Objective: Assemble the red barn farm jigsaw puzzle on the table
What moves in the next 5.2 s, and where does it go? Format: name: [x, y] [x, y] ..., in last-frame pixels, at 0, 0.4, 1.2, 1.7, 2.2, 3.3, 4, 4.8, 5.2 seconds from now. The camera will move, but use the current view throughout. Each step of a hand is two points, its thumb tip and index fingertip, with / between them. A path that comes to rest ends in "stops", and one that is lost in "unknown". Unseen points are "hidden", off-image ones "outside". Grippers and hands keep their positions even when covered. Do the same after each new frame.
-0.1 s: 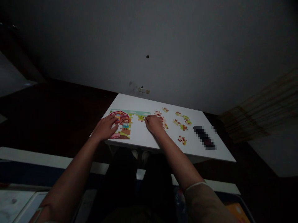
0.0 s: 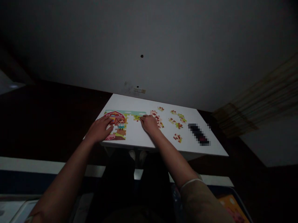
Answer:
pink and brown edge puzzle piece: [161, 125] [161, 125] [161, 125] [161, 125] [161, 125] [155, 123] [144, 124] stops
right hand: [141, 119]/[141, 121] [136, 125]/[139, 117] [137, 126]/[139, 117] [155, 130]/[155, 129] [161, 127]/[162, 124] [153, 124]/[152, 121] [146, 123]/[144, 123] stops

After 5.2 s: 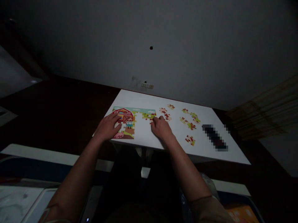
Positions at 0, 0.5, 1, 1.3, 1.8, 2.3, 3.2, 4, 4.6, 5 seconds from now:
pink and brown edge puzzle piece: [152, 123] [152, 123] [156, 131] [169, 133] stops
green and orange puzzle piece: [191, 126] [191, 126] [191, 126] [191, 126] [191, 126] [191, 126] [191, 125] [153, 126] [140, 124] [141, 125]
right hand: [154, 122]/[153, 120] [153, 124]/[155, 118] [161, 134]/[158, 131] [182, 142]/[177, 138] [193, 143]/[197, 138] [192, 142]/[193, 138] [192, 127]/[192, 124] [155, 124]/[157, 120] [142, 123]/[140, 120] [142, 124]/[141, 121]

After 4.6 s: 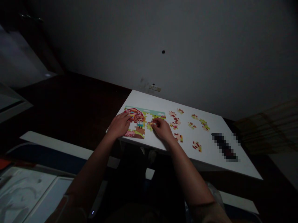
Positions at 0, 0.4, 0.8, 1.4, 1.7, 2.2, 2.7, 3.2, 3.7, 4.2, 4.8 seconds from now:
green and orange puzzle piece: [150, 125] [150, 126] [151, 126] [150, 127] [150, 127] [167, 132] [193, 136] [190, 136] stops
right hand: [152, 124]/[151, 121] [152, 125]/[151, 122] [153, 125]/[152, 122] [153, 126]/[151, 123] [155, 126]/[151, 123] [174, 131]/[171, 127] [201, 137]/[197, 133] [222, 144]/[227, 142] [228, 149]/[242, 147] [223, 147]/[227, 142] [185, 124]/[181, 119]

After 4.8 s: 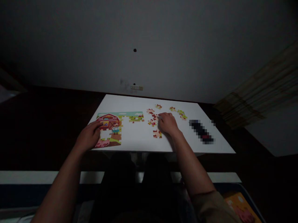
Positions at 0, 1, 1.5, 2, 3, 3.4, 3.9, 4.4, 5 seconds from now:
pink and dark red puzzle piece: [155, 116] [160, 119] [163, 121] stops
left hand: [100, 130]/[103, 124] [100, 130]/[103, 124] [105, 129]/[105, 121] [108, 125]/[107, 118] [108, 126]/[106, 119] [109, 126]/[111, 122] [110, 124]/[110, 122] [110, 125]/[109, 119] [110, 124]/[107, 119]

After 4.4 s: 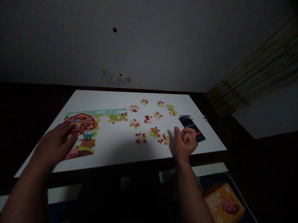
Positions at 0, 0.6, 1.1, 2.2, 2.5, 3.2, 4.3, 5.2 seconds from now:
green and orange puzzle piece: [155, 133] [155, 133] [155, 133] [75, 143] [75, 144] [76, 144] hidden hidden
left hand: [76, 134]/[77, 125] [75, 133]/[74, 125] [71, 136]/[76, 127] [58, 142]/[69, 135] [59, 141]/[70, 134] [70, 137]/[76, 128] [85, 139]/[84, 126] [84, 138]/[84, 125]
right hand: [177, 128]/[183, 143] [171, 127]/[170, 135] [156, 133]/[160, 133] [74, 141]/[74, 135] [71, 142]/[73, 136] [125, 135]/[124, 128] [159, 140]/[164, 150] [156, 139]/[168, 152]

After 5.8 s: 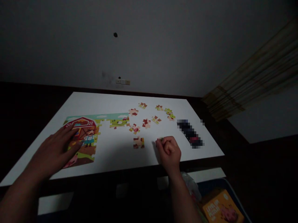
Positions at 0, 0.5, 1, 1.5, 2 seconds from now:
lime green puzzle piece: [169, 112] [169, 112] [167, 111] [114, 126] [110, 123]
left hand: [78, 142]/[79, 123] [79, 142]/[78, 129] [79, 142]/[81, 130] [79, 144]/[79, 131] [77, 144]/[78, 132]
right hand: [159, 141]/[167, 155] [166, 132]/[170, 140] [168, 114]/[169, 110] [113, 123]/[113, 119] [108, 124]/[109, 121]

